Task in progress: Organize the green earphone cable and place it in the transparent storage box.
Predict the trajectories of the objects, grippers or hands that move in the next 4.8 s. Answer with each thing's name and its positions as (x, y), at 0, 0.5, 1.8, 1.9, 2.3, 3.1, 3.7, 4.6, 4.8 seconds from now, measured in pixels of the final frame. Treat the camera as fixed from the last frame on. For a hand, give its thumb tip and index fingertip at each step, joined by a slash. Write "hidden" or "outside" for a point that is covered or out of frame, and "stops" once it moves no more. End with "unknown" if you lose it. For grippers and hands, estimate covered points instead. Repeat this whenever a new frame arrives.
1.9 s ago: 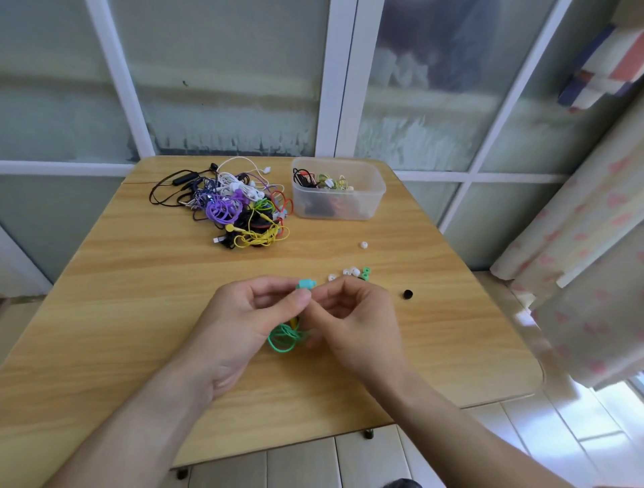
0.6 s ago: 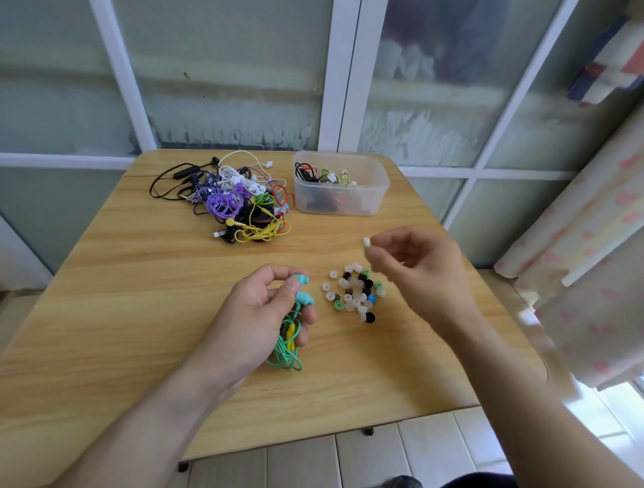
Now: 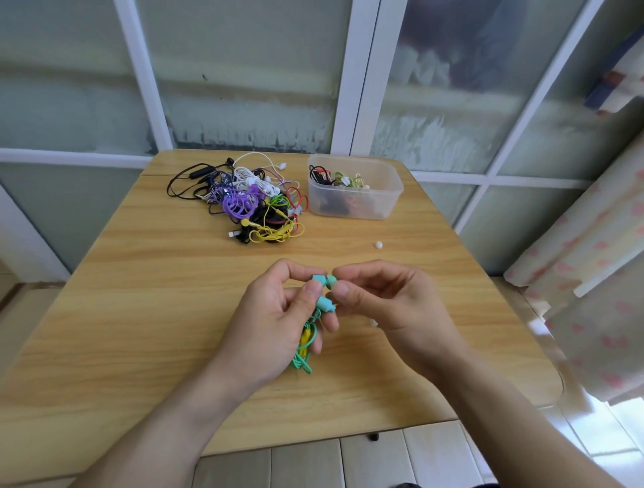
green earphones with coiled cable: (309, 330) (305, 340) (303, 349) (305, 347) (306, 341) (297, 352) (285, 356) (313, 341) (302, 350)
green silicone ear tip: (331, 281) (332, 296) (330, 301) (331, 296) (331, 293) (329, 306) (326, 307) (339, 288) (342, 302)
left hand: (318, 280)/(322, 278) (319, 289)/(325, 292) (321, 299)/(326, 303) (320, 295)/(328, 293) (317, 291)/(313, 290) (318, 304)/(312, 302) (310, 355)/(321, 312) (322, 286)/(318, 288) (331, 306)/(320, 300)
right hand: (341, 293)/(337, 280) (337, 301)/(331, 292) (330, 304)/(338, 297) (333, 300)/(333, 290) (336, 300)/(330, 289) (330, 313)/(326, 305) (331, 306)/(330, 296) (341, 301)/(341, 285) (347, 313)/(342, 296)

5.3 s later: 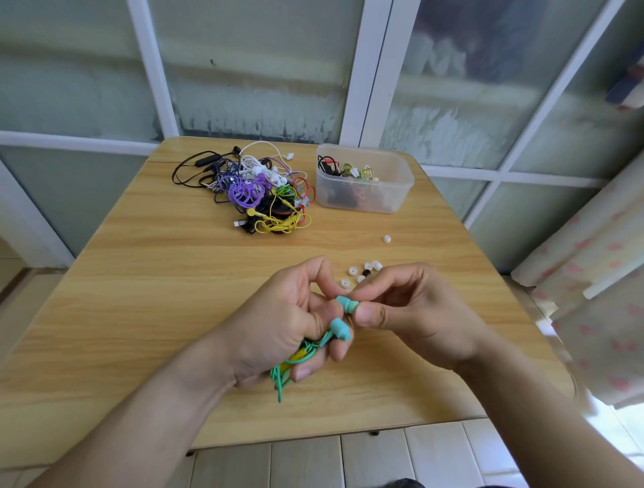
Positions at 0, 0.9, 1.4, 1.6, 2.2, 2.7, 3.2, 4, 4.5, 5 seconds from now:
green earphones with coiled cable: (304, 350) (297, 338) (302, 329) (302, 327) (301, 331) (300, 340) (300, 338) (295, 344) (312, 331) (304, 345)
green silicone ear tip: (352, 307) (328, 281) (341, 270) (341, 270) (342, 281) (345, 293) (345, 290) (344, 296) (336, 281) (344, 290)
left hand: (353, 310)/(329, 300) (320, 279)/(317, 280) (326, 264)/(336, 276) (328, 269)/(344, 261) (334, 275)/(333, 275) (340, 288)/(345, 288) (340, 285)/(341, 283) (338, 295)/(337, 294) (328, 283)/(325, 283) (340, 290)/(338, 289)
right hand: (360, 317)/(349, 300) (330, 289)/(329, 275) (341, 277)/(343, 267) (345, 278)/(341, 269) (349, 289)/(346, 285) (347, 303)/(344, 290) (348, 303)/(347, 289) (346, 303)/(340, 293) (338, 292)/(318, 287) (346, 293)/(343, 280)

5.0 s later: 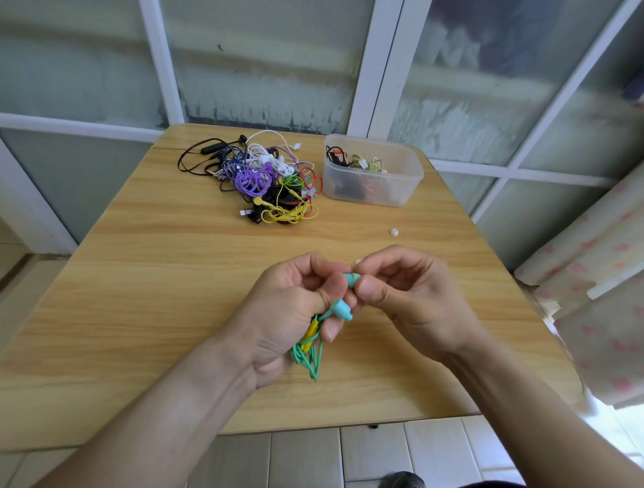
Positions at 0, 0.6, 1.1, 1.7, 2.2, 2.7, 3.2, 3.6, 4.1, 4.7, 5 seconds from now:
green earphones with coiled cable: (312, 335) (306, 336) (306, 324) (306, 330) (298, 342) (299, 342) (311, 330) (332, 294) (317, 320) stops
green silicone ear tip: (355, 281) (354, 283) (342, 268) (350, 273) (359, 297) (357, 293) (348, 271) (352, 269) (351, 264) (345, 270) (349, 269)
left hand: (350, 281)/(348, 280) (349, 283)/(343, 281) (332, 263)/(332, 266) (339, 267)/(338, 273) (352, 296)/(350, 299) (351, 294)/(349, 293) (343, 266)/(340, 271) (334, 267)/(343, 271) (345, 264)/(340, 265) (339, 267)/(339, 268) (339, 269)/(340, 264)
right hand: (357, 284)/(353, 271) (362, 292)/(356, 286) (344, 277)/(342, 260) (352, 279)/(344, 265) (361, 307)/(361, 293) (357, 303)/(363, 286) (349, 280)/(349, 268) (359, 286)/(339, 279) (357, 272)/(348, 260) (351, 275)/(347, 265) (348, 278)/(348, 264)

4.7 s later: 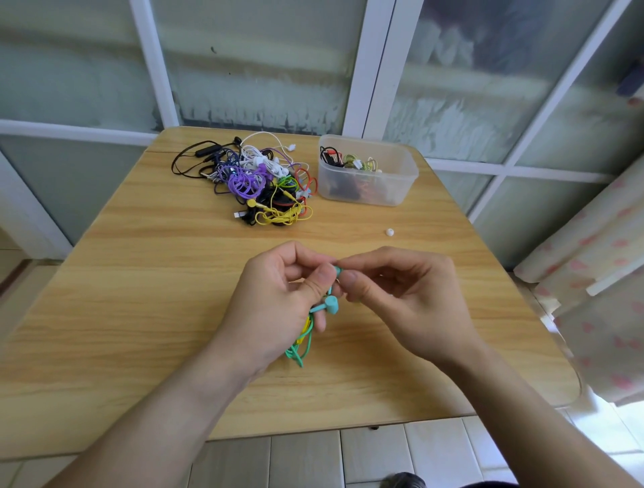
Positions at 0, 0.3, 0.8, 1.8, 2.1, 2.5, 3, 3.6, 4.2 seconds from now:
green earphones with coiled cable: (306, 329) (309, 325) (308, 327) (322, 318) (325, 306) (325, 317) (325, 310) (330, 314) (331, 321)
green silicone ear tip: (338, 272) (342, 270) (334, 271) (344, 263) (339, 250) (342, 270) (341, 261) (347, 263) (351, 272)
green silicone ear tip: hidden hidden (402, 279) hidden hidden hidden (352, 282) (353, 287) (351, 293)
left hand: (332, 268)/(332, 269) (332, 270)/(334, 265) (331, 269)/(341, 270) (344, 282)/(347, 257) (335, 267)/(340, 243) (341, 286)/(339, 260) (340, 279)/(337, 251) (341, 282)/(342, 255) (347, 288)/(346, 262)
right hand: (344, 276)/(339, 266) (341, 279)/(341, 265) (418, 268)/(409, 264) (397, 247)/(391, 241) (354, 280)/(351, 281) (346, 286)/(342, 285) (357, 295)/(349, 282) (356, 298)/(350, 287) (355, 306)/(354, 296)

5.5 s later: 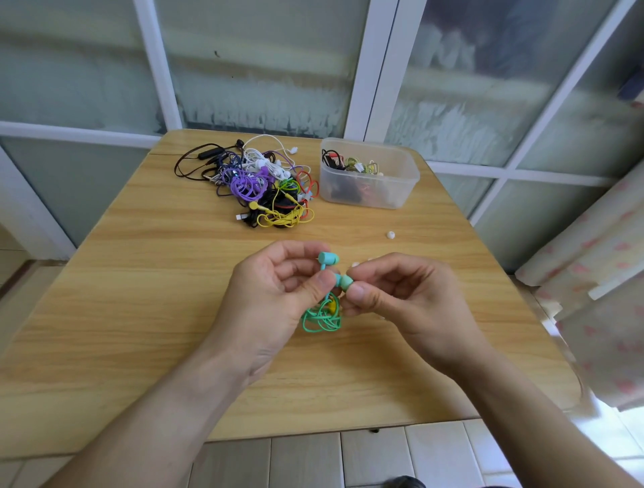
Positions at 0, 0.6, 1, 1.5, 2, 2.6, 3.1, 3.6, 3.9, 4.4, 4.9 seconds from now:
green earphones with coiled cable: (325, 306) (328, 322) (326, 316) (329, 320) (324, 328) (325, 314) (322, 313) (324, 313) (322, 319) (317, 311) (319, 306)
green silicone ear tip: (335, 260) (347, 276) (339, 268) (347, 272) (345, 280) (330, 267) (328, 265) (331, 264) (327, 269) (331, 267) (329, 255)
green silicone ear tip: (347, 283) (348, 300) (346, 291) (350, 295) (345, 302) (342, 284) (341, 285) (343, 284) (335, 286) (336, 280) (336, 274)
left hand: (337, 279)/(331, 249) (339, 295)/(341, 267) (337, 284)/(336, 259) (343, 289)/(342, 263) (337, 296)/(341, 272) (333, 280)/(328, 258) (332, 278)/(326, 257) (331, 280)/(326, 256) (327, 281)/(323, 259) (323, 277)/(330, 255) (329, 268)/(326, 242)
right hand: (353, 294)/(350, 280) (350, 309)/(347, 294) (351, 303)/(348, 291) (354, 307)/(349, 296) (348, 308)/(345, 300) (346, 290)/(343, 278) (344, 291)/(338, 277) (346, 295)/(342, 275) (336, 293)/(333, 277) (331, 291)/(315, 289) (344, 286)/(336, 264)

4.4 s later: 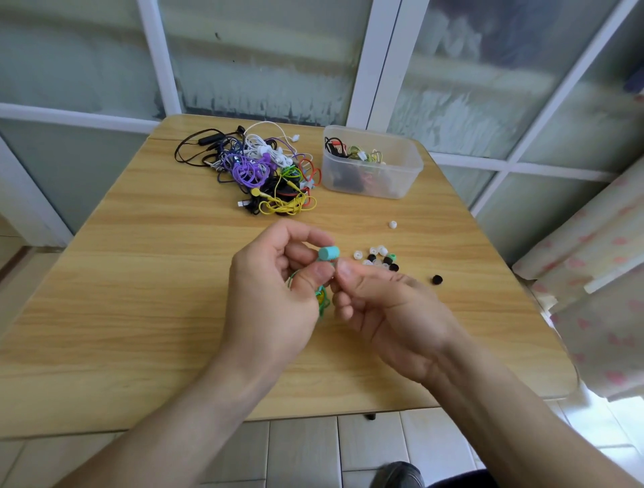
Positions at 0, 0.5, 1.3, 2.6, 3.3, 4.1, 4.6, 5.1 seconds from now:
green earphones with coiled cable: (322, 296) (324, 292) (324, 302) (328, 310) (323, 288) (314, 254) (316, 193) (405, 118)
green silicone ear tip: (336, 253) (334, 241) (333, 249) (348, 260) (338, 240) (307, 209) hidden hidden
green silicone ear tip: (340, 266) (341, 260) (339, 267) (349, 280) (339, 254) (333, 215) hidden hidden
left hand: (327, 263)/(336, 240) (333, 255)/(331, 227) (333, 262)/(332, 240) (343, 274)/(342, 252) (331, 249)/(342, 225) (324, 210)/(314, 193) (328, 172)/(310, 156) (305, 195)/(286, 164)
right hand: (336, 277)/(319, 274) (349, 272)/(341, 250) (339, 277)/(340, 261) (355, 285)/(340, 277) (347, 261)/(333, 252) (321, 241)/(329, 207) (320, 198)/(311, 187) (412, 100)/(409, 101)

